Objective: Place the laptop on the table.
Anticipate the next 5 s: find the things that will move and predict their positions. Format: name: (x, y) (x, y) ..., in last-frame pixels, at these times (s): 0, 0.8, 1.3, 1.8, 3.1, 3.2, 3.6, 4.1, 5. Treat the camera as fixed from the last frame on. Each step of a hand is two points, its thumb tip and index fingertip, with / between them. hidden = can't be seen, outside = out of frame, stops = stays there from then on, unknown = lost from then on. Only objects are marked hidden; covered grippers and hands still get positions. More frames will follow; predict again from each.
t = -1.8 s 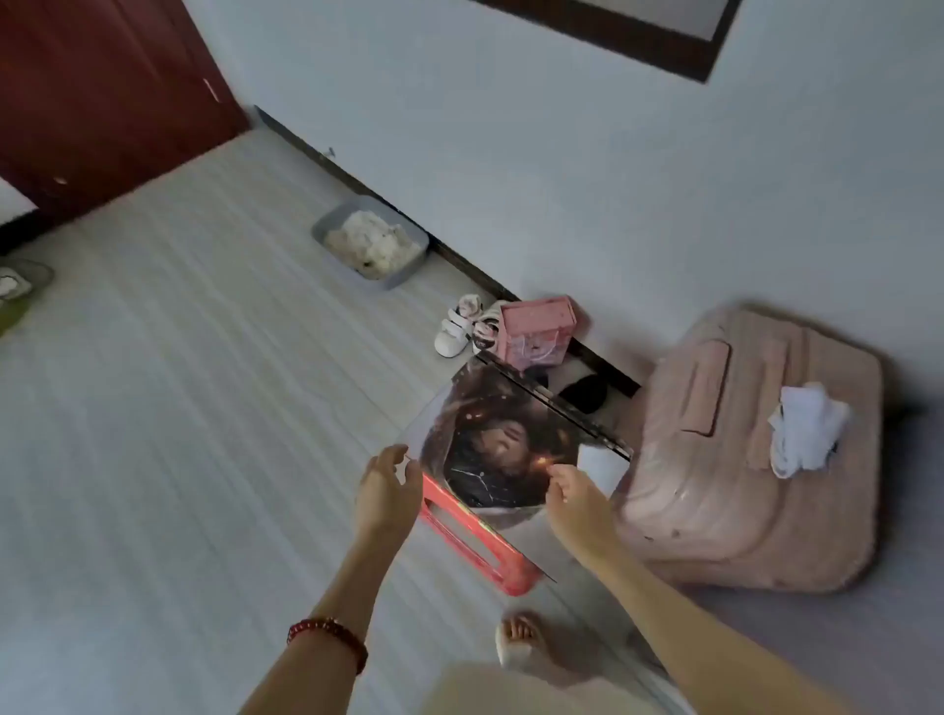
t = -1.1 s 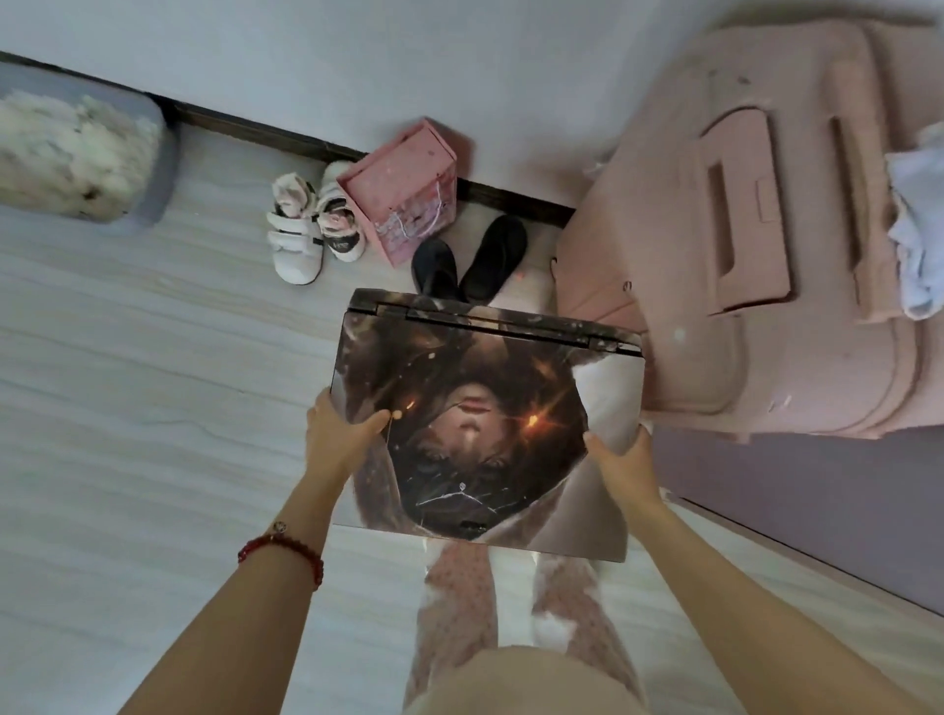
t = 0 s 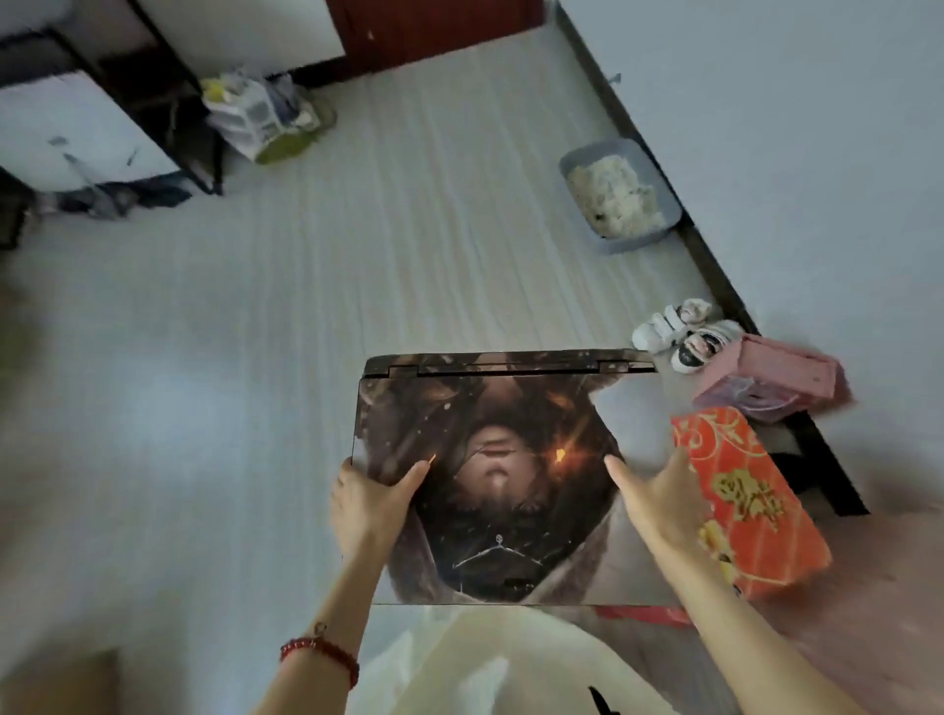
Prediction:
laptop with printed portrait lid: (513, 478) (57, 350) outside outside outside outside outside outside outside
left hand: (428, 457)/(369, 466) outside outside outside outside outside outside outside outside
right hand: (606, 453)/(676, 441) (126, 283)/(185, 246) outside outside outside outside outside outside outside

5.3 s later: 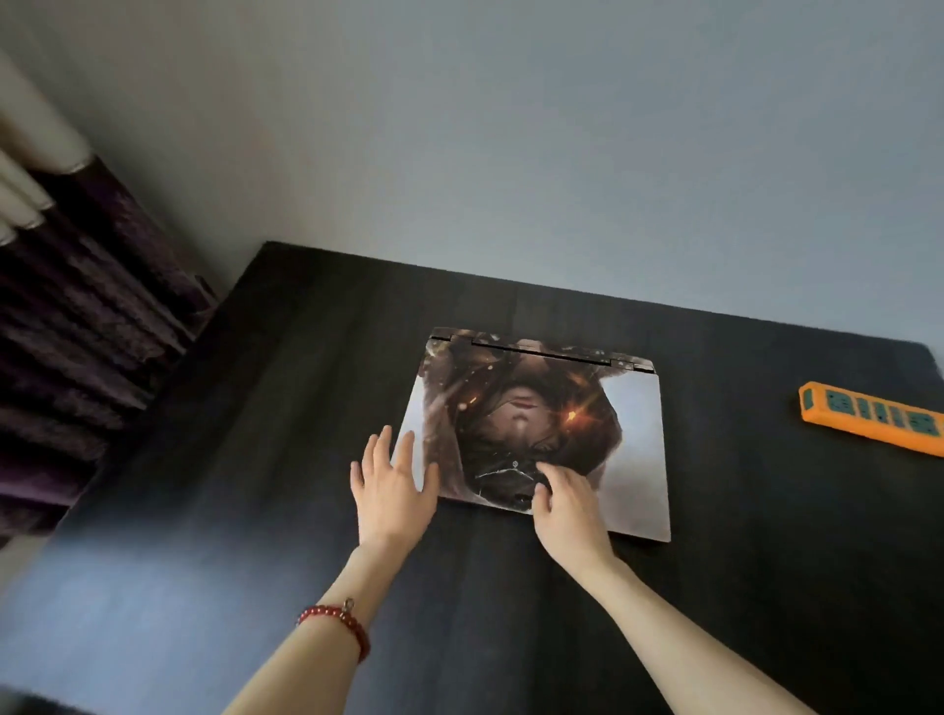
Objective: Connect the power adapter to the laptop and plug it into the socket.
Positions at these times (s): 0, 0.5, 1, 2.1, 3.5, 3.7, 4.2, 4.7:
left hand: (430, 462)/(407, 430) outside outside outside unknown
right hand: (534, 481)/(537, 457) outside outside outside unknown

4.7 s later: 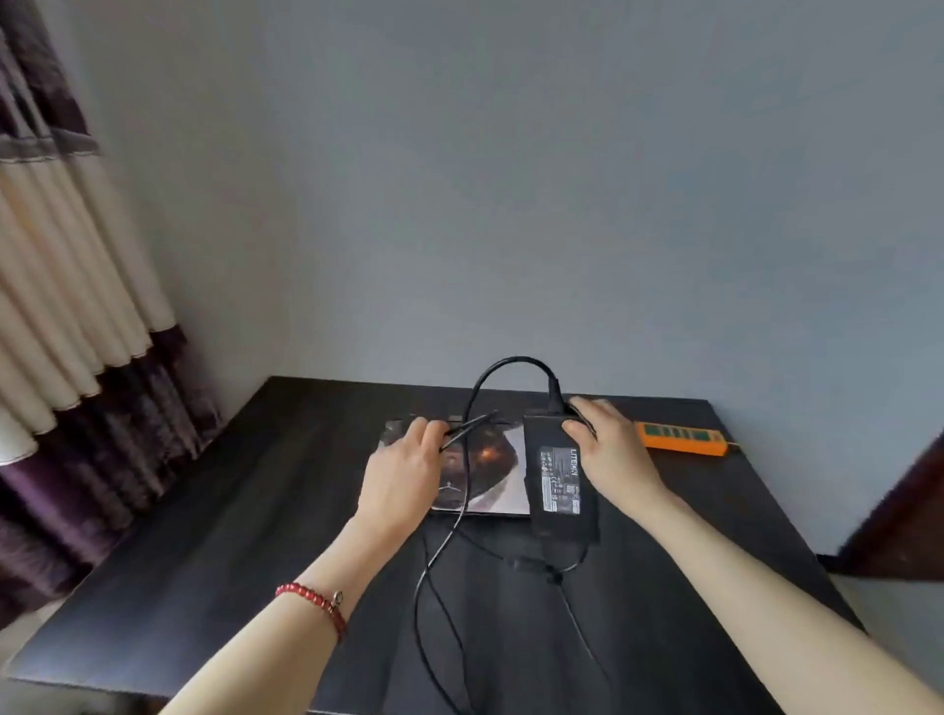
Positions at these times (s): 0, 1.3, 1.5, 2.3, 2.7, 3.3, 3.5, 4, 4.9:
black power adapter with cables: (561, 478) (596, 566) (601, 580) (604, 535) (616, 558) (581, 489) (564, 464) (587, 476) (614, 470)
left hand: (433, 462)/(437, 445) (537, 527)/(529, 494) (540, 524)/(534, 492) (558, 489)/(557, 482) (573, 525)/(570, 539) (544, 451)/(551, 461) (528, 434)/(537, 444) (556, 430)/(565, 440) (545, 454)/(555, 459)
right hand: (567, 419)/(567, 398) (595, 534)/(588, 531) (605, 536)/(595, 534) (603, 412)/(592, 419) (634, 417)/(624, 418) (643, 409)/(635, 421) (632, 387)/(627, 395) (662, 451)/(661, 451) (701, 395)/(699, 385)

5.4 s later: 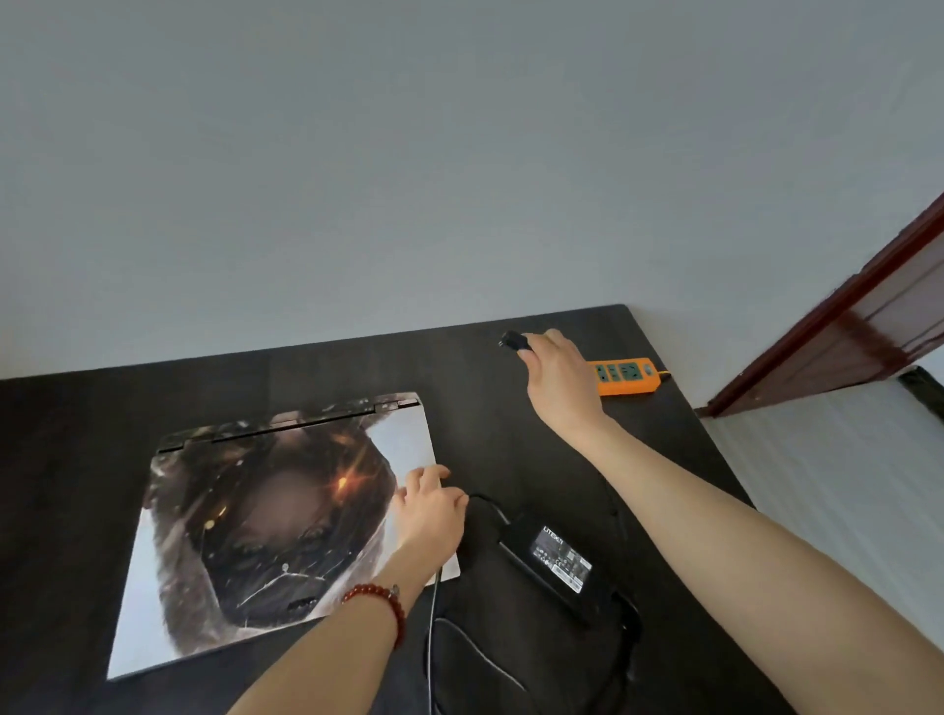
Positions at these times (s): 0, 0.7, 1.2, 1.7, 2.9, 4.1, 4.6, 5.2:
black power adapter with cables: (558, 560) (525, 526) (513, 511) (512, 488) (492, 502) (482, 496) (500, 481) (511, 504)
left hand: (459, 489)/(465, 497) (356, 418)/(340, 397) (356, 415)/(341, 399) (362, 411)/(346, 405) (316, 416)/(319, 416) (312, 415)/(305, 419) (372, 566)/(360, 529) (484, 670)/(479, 674)
right hand: (526, 347)/(523, 334) (466, 341)/(463, 333) (447, 314)/(444, 313) (380, 364)/(375, 359) (344, 390)/(336, 389) (366, 409)/(341, 393) (556, 569)/(550, 534) outside

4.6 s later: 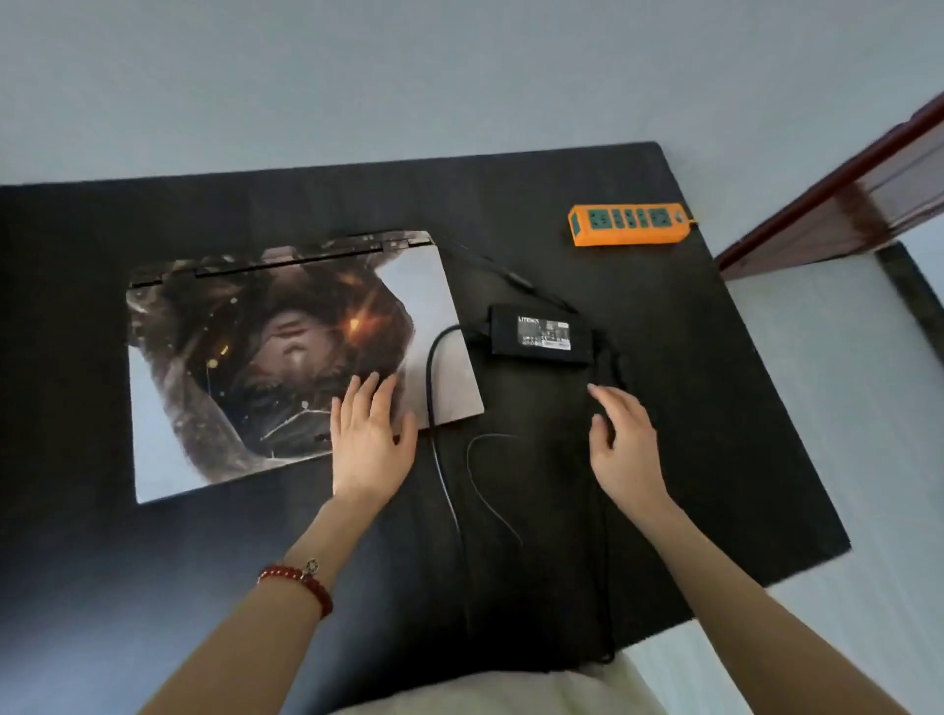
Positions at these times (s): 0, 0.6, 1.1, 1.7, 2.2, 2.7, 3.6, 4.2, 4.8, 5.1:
black power adapter with cables: (540, 335) (552, 358) (598, 384) (597, 359) (580, 365) (607, 380) (653, 392) (618, 370) (617, 359) (639, 354)
left hand: (405, 415)/(388, 380) (517, 504)/(512, 507) (636, 423)/(654, 435) (664, 390)/(673, 393) (653, 365)/(648, 362) (777, 509)/(816, 423) (830, 293)/(826, 314) (669, 274)/(660, 284) (707, 226)/(704, 249) (710, 236)/(734, 230)
right hand: (595, 420)/(590, 388) (669, 561)/(655, 547) (886, 354)/(850, 358) (726, 417)/(711, 409) (690, 515)/(682, 492) (810, 489)/(812, 485) outside (892, 277)/(872, 293) (876, 222)/(884, 202) (809, 292)/(810, 280)

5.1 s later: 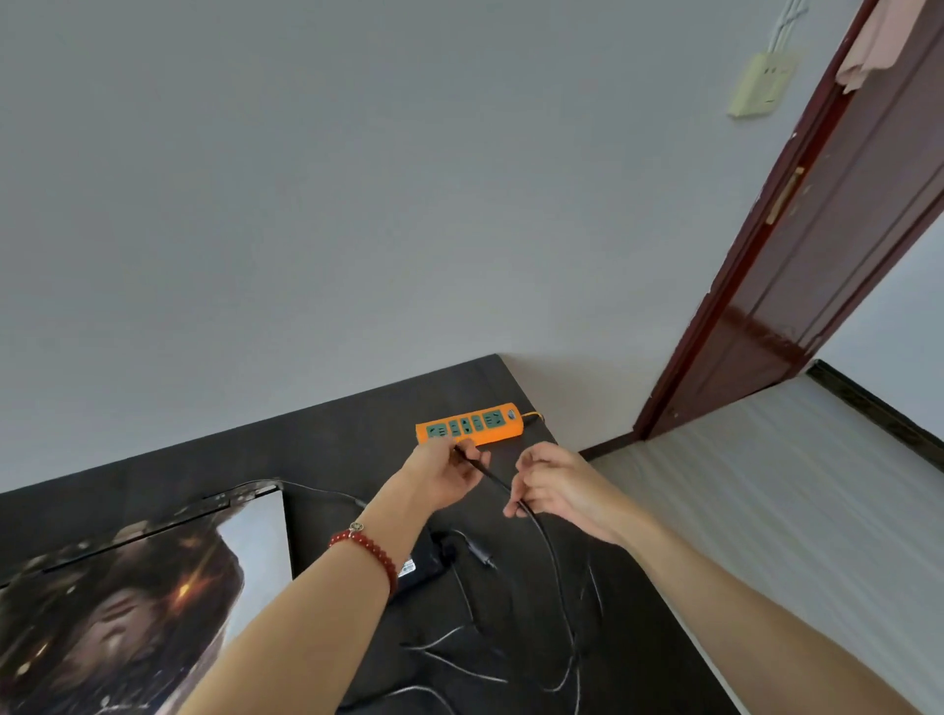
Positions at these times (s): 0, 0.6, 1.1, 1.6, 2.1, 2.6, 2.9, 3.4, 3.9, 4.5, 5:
black power adapter with cables: (413, 565) (382, 558) (381, 557) (385, 571) (387, 576) (388, 577) (387, 576) (390, 578) (389, 568) (402, 587) (390, 572)
left hand: (457, 443)/(473, 435) (398, 413)/(415, 432) (384, 407)/(388, 404) (364, 428)/(373, 425) (361, 443)/(365, 433) (350, 448)/(355, 436) (352, 456)/(355, 444) (363, 479)/(359, 469) (407, 648)/(387, 562) (439, 702)/(391, 587) (372, 626)/(347, 554)
right hand: (522, 481)/(514, 472) (463, 382)/(465, 356) (441, 396)/(443, 402) (444, 397)/(449, 406) (432, 411)/(445, 410) (436, 428)/(438, 426) (436, 429)/(440, 427) (435, 425)/(438, 424) (543, 502)/(548, 477) (447, 585)/(494, 533) (479, 554)/(476, 546)

